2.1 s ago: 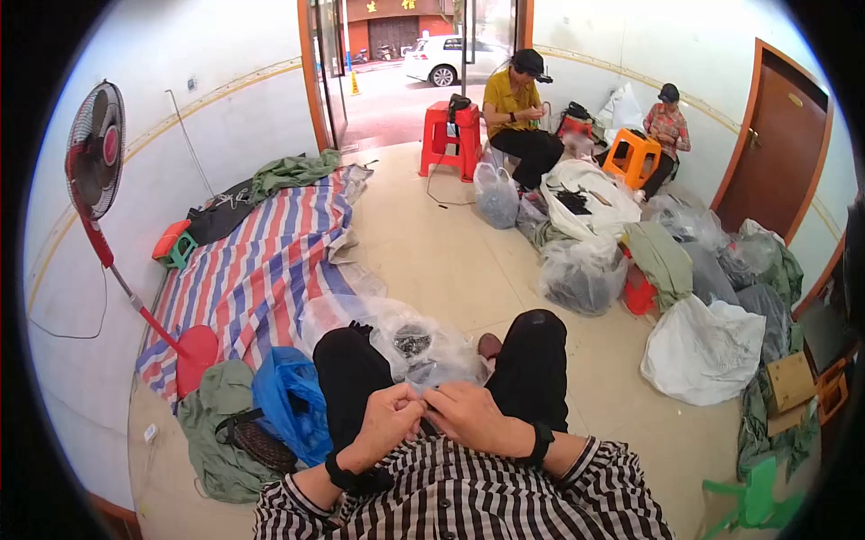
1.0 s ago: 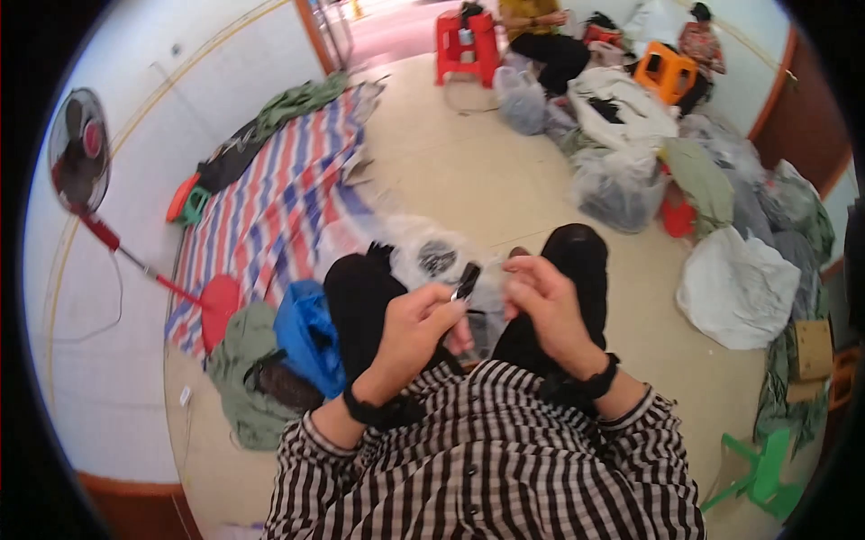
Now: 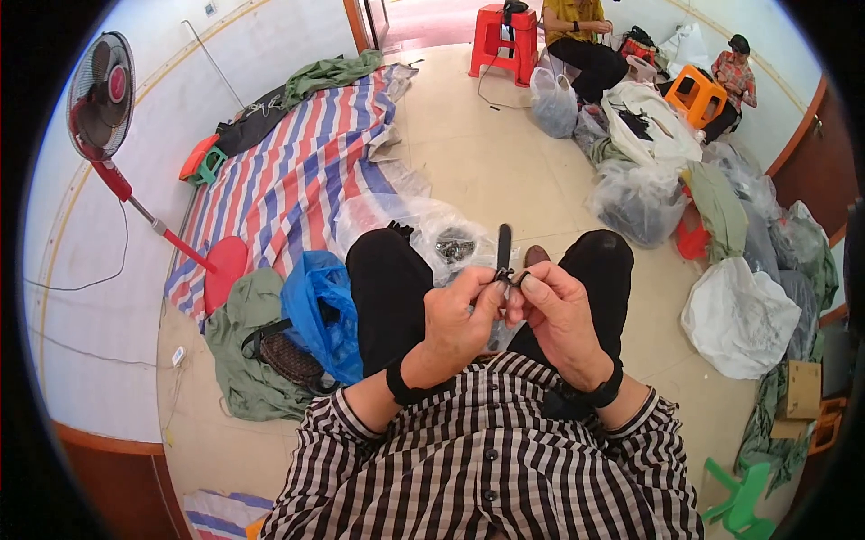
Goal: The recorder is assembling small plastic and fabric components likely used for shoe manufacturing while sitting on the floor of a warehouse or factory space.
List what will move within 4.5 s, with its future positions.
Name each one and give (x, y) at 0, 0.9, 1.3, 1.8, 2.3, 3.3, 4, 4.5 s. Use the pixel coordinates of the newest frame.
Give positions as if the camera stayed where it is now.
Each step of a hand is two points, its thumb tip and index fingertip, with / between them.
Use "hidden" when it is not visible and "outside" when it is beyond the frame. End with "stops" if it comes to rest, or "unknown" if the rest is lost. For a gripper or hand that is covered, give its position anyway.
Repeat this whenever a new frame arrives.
black plastic clip: (504, 270) (508, 285) (503, 295) (508, 309) (502, 303) (504, 309) (509, 338) (507, 337)
left hand: (502, 285)/(502, 283) (498, 296)/(499, 293) (501, 309)/(500, 305) (506, 330)/(503, 320) (493, 324)/(495, 318) (500, 332)/(497, 322) (503, 348)/(501, 344) (494, 356)/(492, 348)
right hand: (530, 277)/(521, 288) (528, 283)/(522, 288) (518, 304)/(506, 289) (520, 322)/(517, 308) (513, 320)/(505, 304) (510, 329)/(520, 316) (519, 335)/(515, 335) (522, 310)/(517, 319)

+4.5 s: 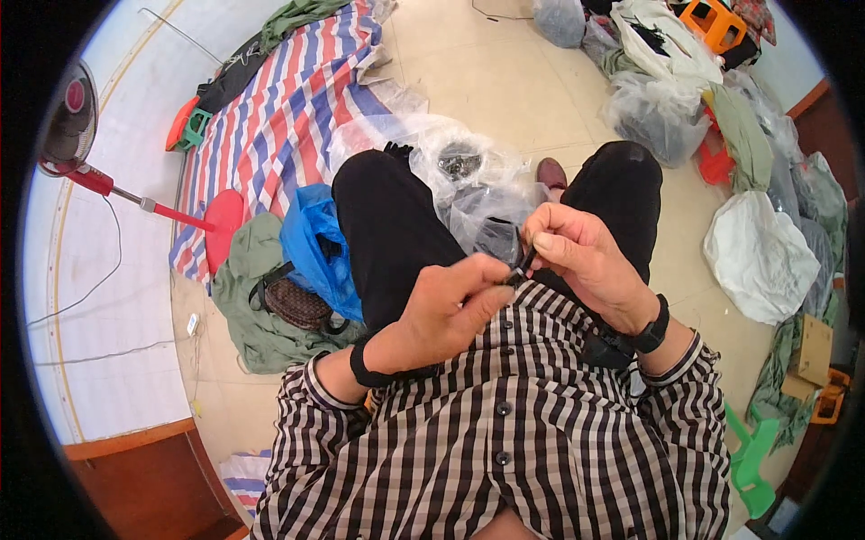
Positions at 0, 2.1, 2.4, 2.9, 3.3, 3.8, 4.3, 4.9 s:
clear plastic bag: (492, 221) (484, 186) (494, 215) (497, 233) (508, 235) (511, 242) (505, 238) (515, 231)
left hand: (506, 292)/(503, 282) (361, 153)/(368, 148) (438, 204)/(461, 198) (471, 124)/(482, 123) (412, 121)/(425, 118) (428, 121)/(441, 119) (430, 128)/(442, 127) (434, 124)/(447, 121)
right hand: (538, 233)/(533, 245) (514, 200)/(512, 206) (502, 195)/(503, 201) (502, 246)/(502, 245) (496, 236)/(500, 226) (485, 247)/(487, 247) (475, 233)/(487, 226) (501, 235)/(504, 236)

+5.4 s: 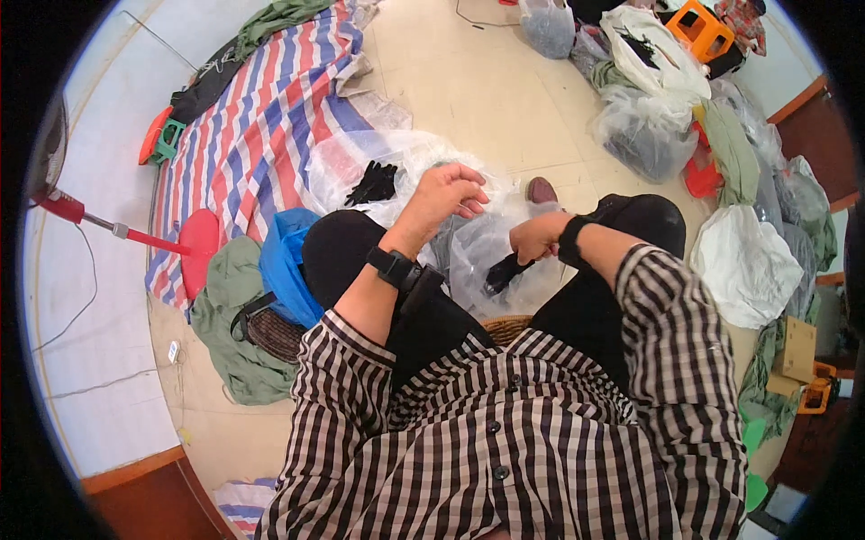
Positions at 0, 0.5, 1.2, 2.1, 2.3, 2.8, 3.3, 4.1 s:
bunch of black plastic strips: (506, 273) (519, 235) (460, 192) (335, 167) (338, 180) (343, 178) (366, 152) (500, 266)
small metal spring: hidden hidden hidden hidden hidden (464, 198) (438, 156) (538, 279)
left hand: (476, 183)/(483, 183) (519, 265)/(523, 259) (488, 192)/(494, 197) (361, 173)/(368, 170) (364, 167)/(372, 170) (376, 174)/(385, 176) (399, 161)/(406, 159) (526, 285)/(526, 276)
right hand: (529, 264)/(538, 260) (538, 234)/(554, 235) (489, 150)/(492, 167) (471, 204)/(469, 201) (461, 209)/(463, 196) (463, 194)/(462, 197) (442, 150)/(440, 156) (550, 279)/(547, 287)

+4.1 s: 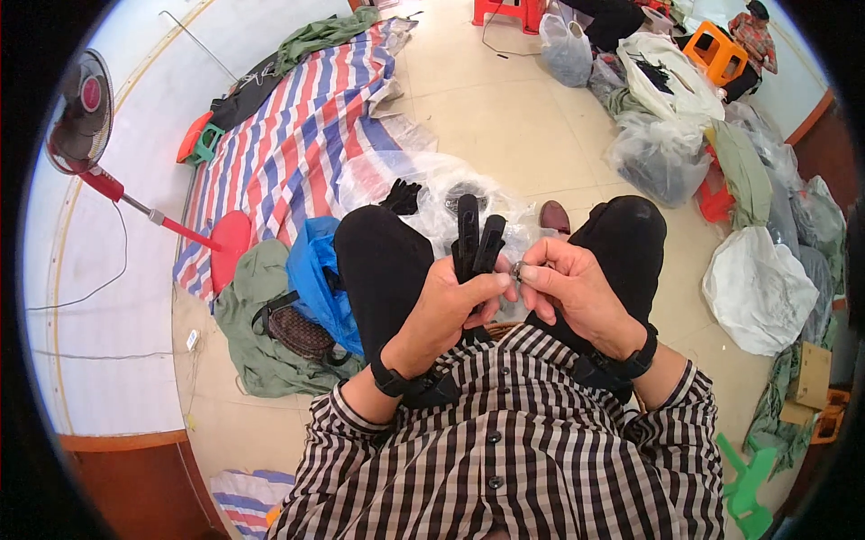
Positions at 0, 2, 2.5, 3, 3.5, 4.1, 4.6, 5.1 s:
bunch of black plastic strips: (474, 251) (463, 263) (410, 245) (427, 247) (444, 247) (425, 250) (436, 245) (439, 245)
clear plastic bag: (520, 250) (520, 250) (520, 250) (520, 250) (520, 250) (506, 250) (523, 271) (517, 268)
left hand: (504, 274)/(507, 269) (494, 282)/(500, 286) (434, 254)/(441, 256) (439, 261)/(454, 254) (457, 264)/(467, 261) (441, 260)/(449, 260) (452, 259)/(460, 257) (454, 261)/(463, 260)
right hand: (527, 271)/(526, 280) (506, 265)/(516, 277) (523, 230)/(512, 240) (514, 239)/(502, 245) (518, 289)/(522, 291) (516, 297)/(521, 293) (515, 302)/(514, 301) (524, 298)/(523, 297)

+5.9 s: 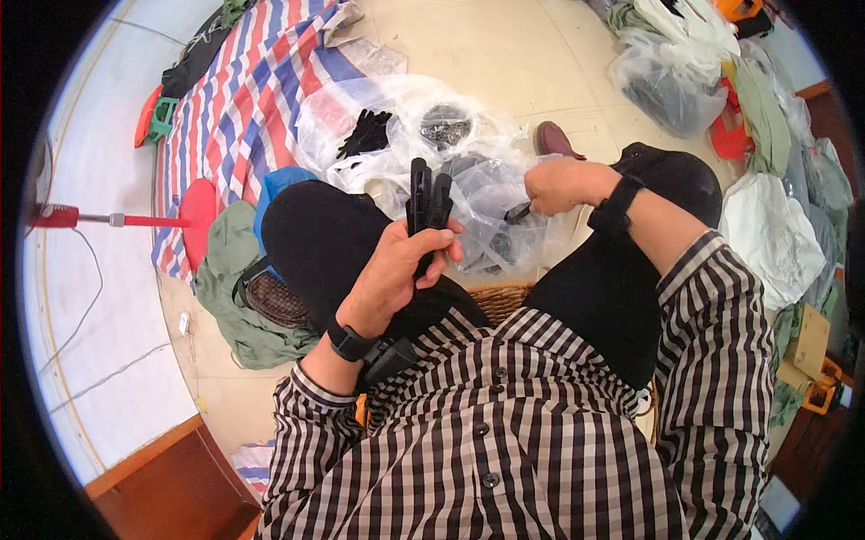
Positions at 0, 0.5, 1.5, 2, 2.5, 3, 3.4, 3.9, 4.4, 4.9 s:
bunch of black plastic strips: (427, 208) (428, 210) (429, 215) (424, 216) (440, 228) (448, 232) (447, 221) (428, 222) (415, 248) (443, 260)
small metal spring: hidden hidden hidden hidden hidden hidden hidden (504, 207) (488, 256) (500, 295)
clear plastic bag: (506, 216) (502, 211) (502, 208) (506, 207) (513, 213) (520, 209) (522, 202) (507, 203) stops
right hand: (537, 215)/(549, 210) (512, 221)/(508, 216) (499, 200)/(502, 198) (508, 205)/(511, 203) (501, 224)/(504, 226) (509, 223)/(511, 223) (508, 225)/(510, 226) (516, 214)/(513, 218) (502, 248)/(480, 241) (512, 297)/(501, 282)

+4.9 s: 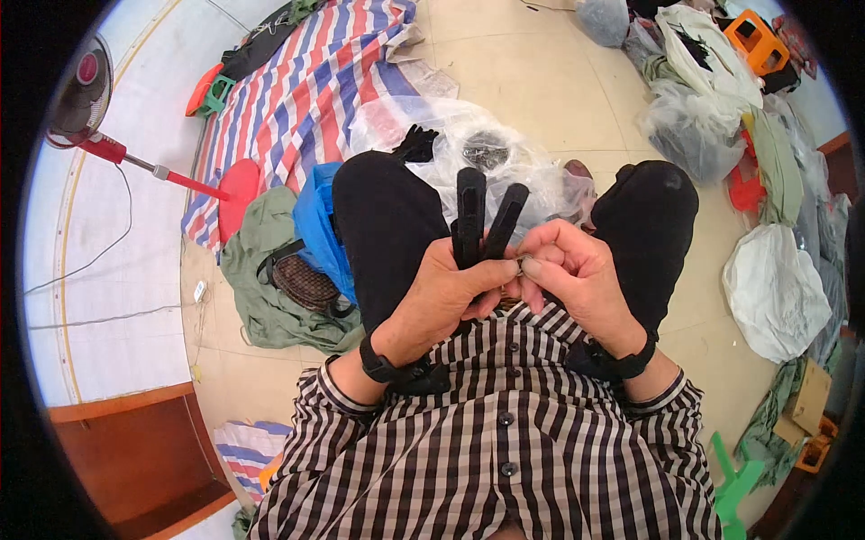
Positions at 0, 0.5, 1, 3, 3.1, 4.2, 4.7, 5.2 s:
bunch of black plastic strips: (478, 229) (475, 226) (466, 227) (471, 236) (470, 236) (478, 242) (484, 251) (480, 241)
small metal spring: (520, 265) (520, 256) (506, 257) (561, 230) (560, 231) (514, 280) (516, 277) (522, 262)
black plastic strip: hidden hidden hidden (514, 259) (514, 259) (514, 279) (519, 271) (521, 259)
left hand: (510, 261)/(518, 262) (508, 254)/(519, 263) (492, 256)/(497, 270) (496, 266)/(507, 271) (496, 267)/(508, 271) (502, 278)/(517, 280) (511, 277)/(519, 286) (501, 253)/(513, 265)
right hand: (530, 267)/(522, 255) (520, 272)/(511, 244) (511, 267)/(506, 240) (558, 243)/(550, 218) (558, 244)/(550, 219) (527, 288)/(516, 271) (523, 285)/(517, 269) (520, 271)/(518, 248)

